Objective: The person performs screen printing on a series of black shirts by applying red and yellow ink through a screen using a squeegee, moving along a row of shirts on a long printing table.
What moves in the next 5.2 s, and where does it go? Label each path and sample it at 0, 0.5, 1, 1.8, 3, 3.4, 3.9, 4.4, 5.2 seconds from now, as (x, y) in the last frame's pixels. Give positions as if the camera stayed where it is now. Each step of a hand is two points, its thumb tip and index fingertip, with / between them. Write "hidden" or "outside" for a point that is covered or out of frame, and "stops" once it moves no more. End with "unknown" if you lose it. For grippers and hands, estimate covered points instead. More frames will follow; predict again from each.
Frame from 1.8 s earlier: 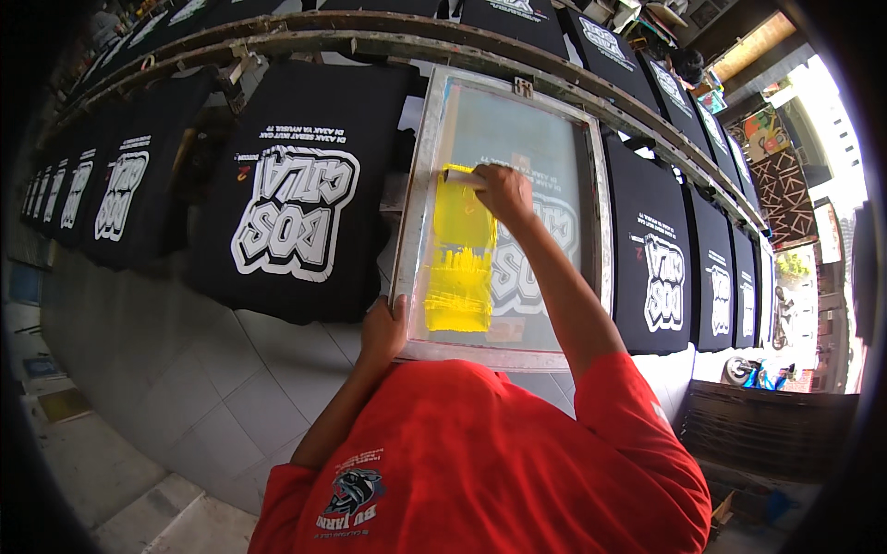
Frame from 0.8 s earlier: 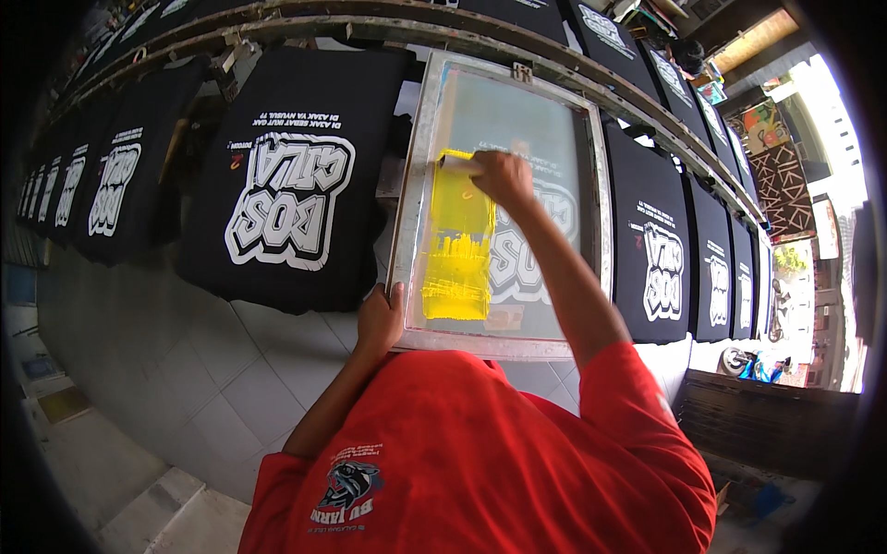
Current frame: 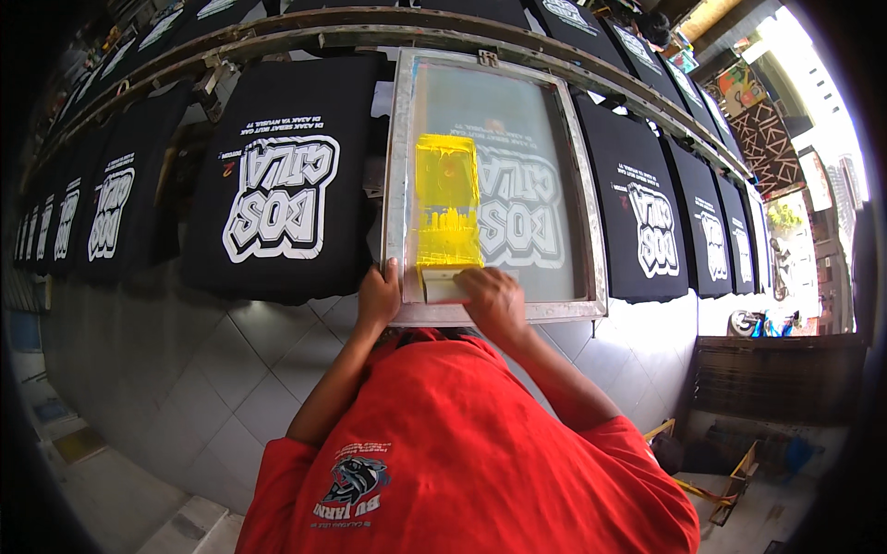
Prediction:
screen frame with yellow ink: (491, 180) (491, 180) (508, 187) (627, 217) (617, 207) stops
squeegee with yellow ink: (449, 285) (446, 301) (461, 305) (600, 307) (593, 294) (601, 293) (611, 278) (604, 171) (610, 231)
left hand: (393, 259)/(387, 272) (386, 258)/(381, 268) (411, 270)/(403, 284) (594, 281)/(576, 291) (582, 268)/(567, 276) (581, 269)/(564, 280) (591, 271)/(576, 282) stops
right hand: (469, 292)/(463, 279) (554, 290)/(586, 271) (633, 282)/(618, 292) (698, 297)/(688, 307) (695, 282)/(684, 294) (670, 295)/(679, 277) (645, 282)/(643, 272) (632, 181)/(631, 174) (641, 231)/(640, 226)

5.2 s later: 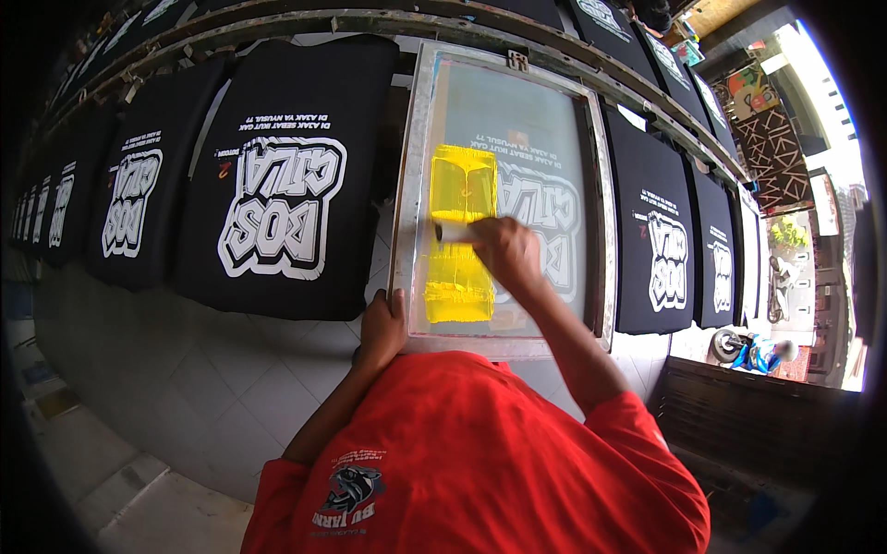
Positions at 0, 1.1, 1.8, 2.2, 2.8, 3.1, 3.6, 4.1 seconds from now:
screen frame with yellow ink: (507, 194) (507, 194) (514, 209) (620, 235) (631, 232) stops
squeegee with yellow ink: (460, 231) (452, 321) (439, 325) (567, 343) (594, 325) (599, 324) (601, 333) (603, 326)
left hand: (399, 291)/(393, 302) (398, 282)/(390, 290) (393, 296)/(391, 296) (558, 323)/(543, 327) (591, 306)/(576, 312) (596, 303)/(583, 309) (600, 307)/(583, 315) (592, 301)/(572, 306)
right hand: (481, 234)/(477, 226) (454, 362)/(459, 332) (627, 329)/(613, 342) (686, 343)/(672, 350) (698, 322)/(685, 332) (700, 324)/(688, 335) (700, 327)/(688, 336) (680, 339)/(690, 326)

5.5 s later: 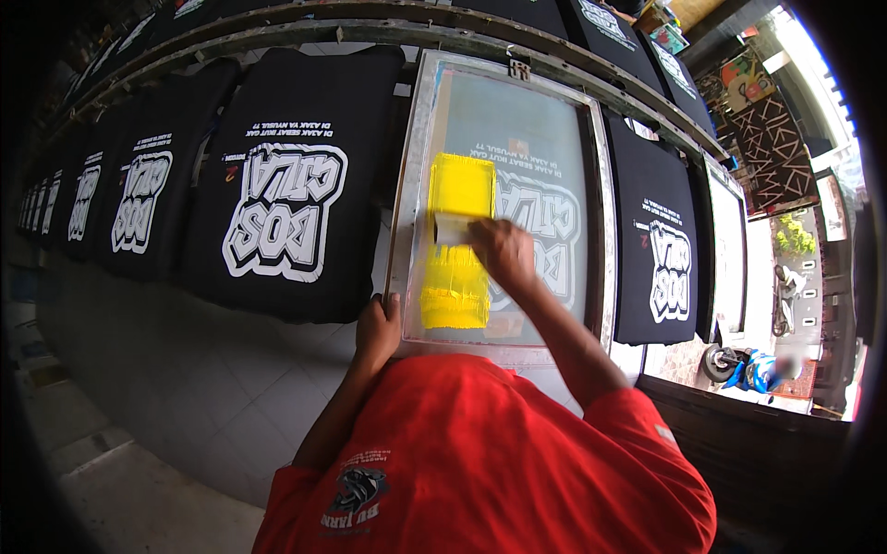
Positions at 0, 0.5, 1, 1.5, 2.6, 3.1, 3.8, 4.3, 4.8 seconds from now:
screen frame with yellow ink: (507, 198) (507, 198) (507, 198) (507, 198) (561, 232) (641, 252) (650, 251) (645, 246) (650, 243)
squeegee with yellow ink: (460, 230) (463, 228) (469, 149) (454, 310) (490, 355) (593, 343) (608, 336) (604, 337) (632, 341)
left hand: (396, 295)/(387, 306) (397, 293)/(388, 304) (395, 290)/(386, 302) (398, 285)/(389, 297) (437, 321)/(429, 320) (576, 315)/(561, 320) (592, 309)/(575, 316) (583, 307)/(564, 315) (593, 309)/(575, 319)
right hand: (478, 230)/(477, 224) (483, 233)/(480, 226) (488, 163)/(483, 153) (480, 323)/(475, 312) (656, 340)/(637, 355) (699, 337)/(684, 349) (704, 327)/(691, 338) (692, 333)/(692, 330) (636, 365)/(642, 342)

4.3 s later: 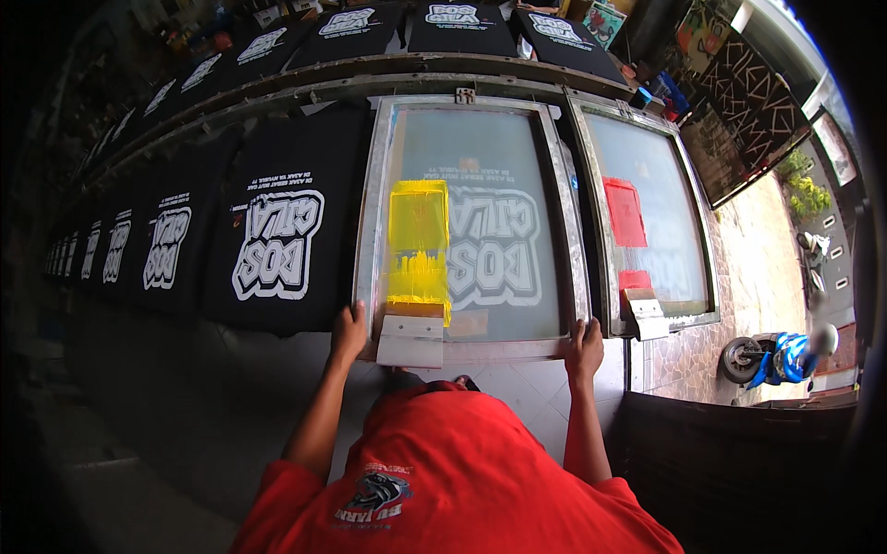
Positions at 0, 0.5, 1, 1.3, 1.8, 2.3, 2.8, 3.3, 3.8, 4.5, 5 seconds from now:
screen frame with yellow ink: (468, 222) (469, 216) (469, 216) (469, 216) (469, 216) (469, 216) (469, 216) (469, 216) (469, 216) (478, 223) (469, 199)
squeegee with yellow ink: (412, 337) (412, 334) (410, 254) (415, 181) (411, 192) (413, 212) (415, 245) (415, 336) (416, 340) (420, 337) (405, 307)
left hand: (361, 301)/(357, 313) (369, 301)/(364, 316) (373, 305)/(373, 318) (372, 304)/(370, 317) (374, 308)/(370, 320) (372, 308)/(369, 320) (371, 303)/(370, 319) (367, 295)/(363, 309) (365, 294)/(361, 307) (363, 299)/(363, 311) (347, 268)/(350, 278)
right hand: (583, 322)/(592, 320) (420, 365)/(416, 333) (430, 261)/(427, 251) (428, 186)/(426, 182) (430, 202)/(427, 198) (429, 220)/(425, 211) (435, 258)/(432, 244) (420, 354)/(418, 334) (479, 352)/(499, 318) (611, 333)/(594, 353) (596, 313)/(578, 323)

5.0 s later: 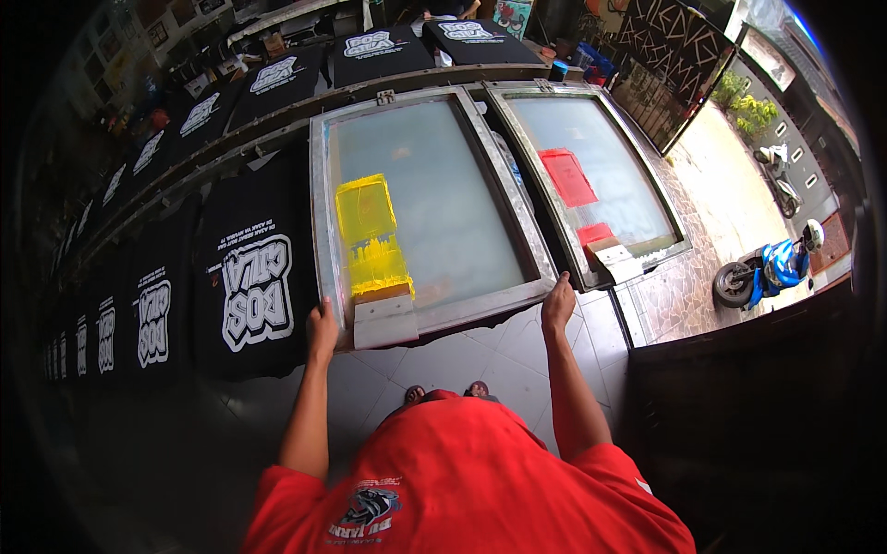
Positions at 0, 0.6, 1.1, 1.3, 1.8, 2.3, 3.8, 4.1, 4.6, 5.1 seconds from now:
screen frame with yellow ink: (420, 208) (417, 211) (398, 196) stops
screen frame with red ink: (589, 177) (589, 177) (589, 177) (589, 177) (599, 180) (591, 178) (638, 72) (592, 44) (527, 16) (489, 14)
squeegee with red ink: (615, 259) (615, 259) (615, 259) (615, 259) (615, 259) (601, 270) (666, 109) (641, 77) (582, 39) (526, 21)
left hand: (325, 298)/(330, 308) (319, 301)/(314, 307) (548, 275)/(538, 268) (573, 266)/(556, 259) (557, 254)/(534, 255) (536, 244)/(528, 261) (643, 87)/(637, 93) (620, 64)/(618, 73) (574, 40)/(579, 49) (543, 24)/(541, 31)
right hand: (566, 273)/(553, 289) (550, 338)/(549, 335) (709, 420)/(699, 422) (719, 398)/(713, 399) (695, 253)/(698, 249) (668, 219)/(667, 234) (699, 105)/(696, 114) (645, 54)/(647, 63) (546, 1)/(550, 7) outside

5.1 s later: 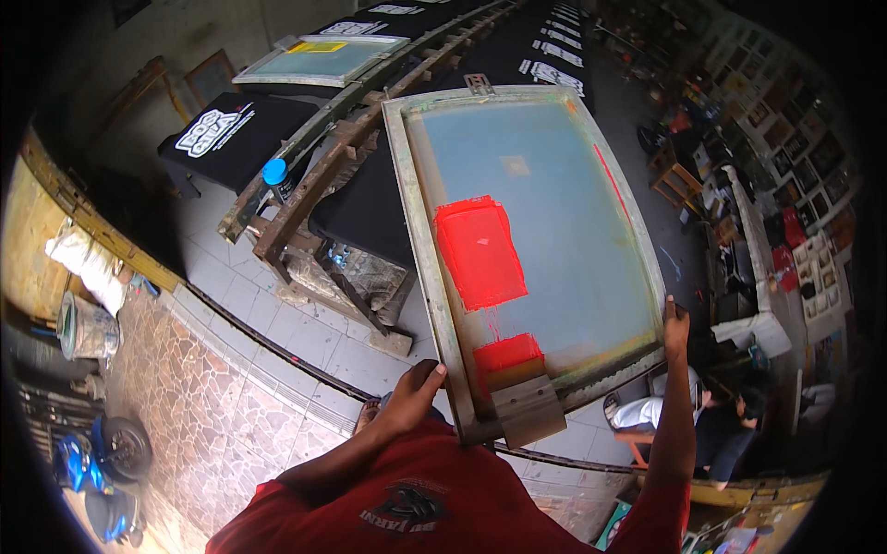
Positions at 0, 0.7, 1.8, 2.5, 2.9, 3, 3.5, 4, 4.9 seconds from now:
screen frame with red ink: (529, 242) (498, 199) (473, 198) (480, 201) (475, 187) stops
squeegee with red ink: (527, 404) (575, 288) (555, 269) (566, 265) (572, 262) stops
left hand: (440, 366)/(444, 376) (525, 307)/(522, 313) (509, 285)/(513, 306) (516, 297)/(501, 315) (488, 479)/(493, 485) (495, 512)/(506, 517) (348, 495)/(353, 495) (253, 513)/(261, 516) (123, 232)/(126, 238)
right hand: (671, 297)/(667, 310) (584, 161)/(588, 176) (549, 154)/(551, 165) (568, 145)/(563, 147) (611, 269)/(607, 271) (604, 337)/(605, 336) (490, 408)/(491, 407) (336, 374)/(346, 373) (158, 231)/(161, 232)

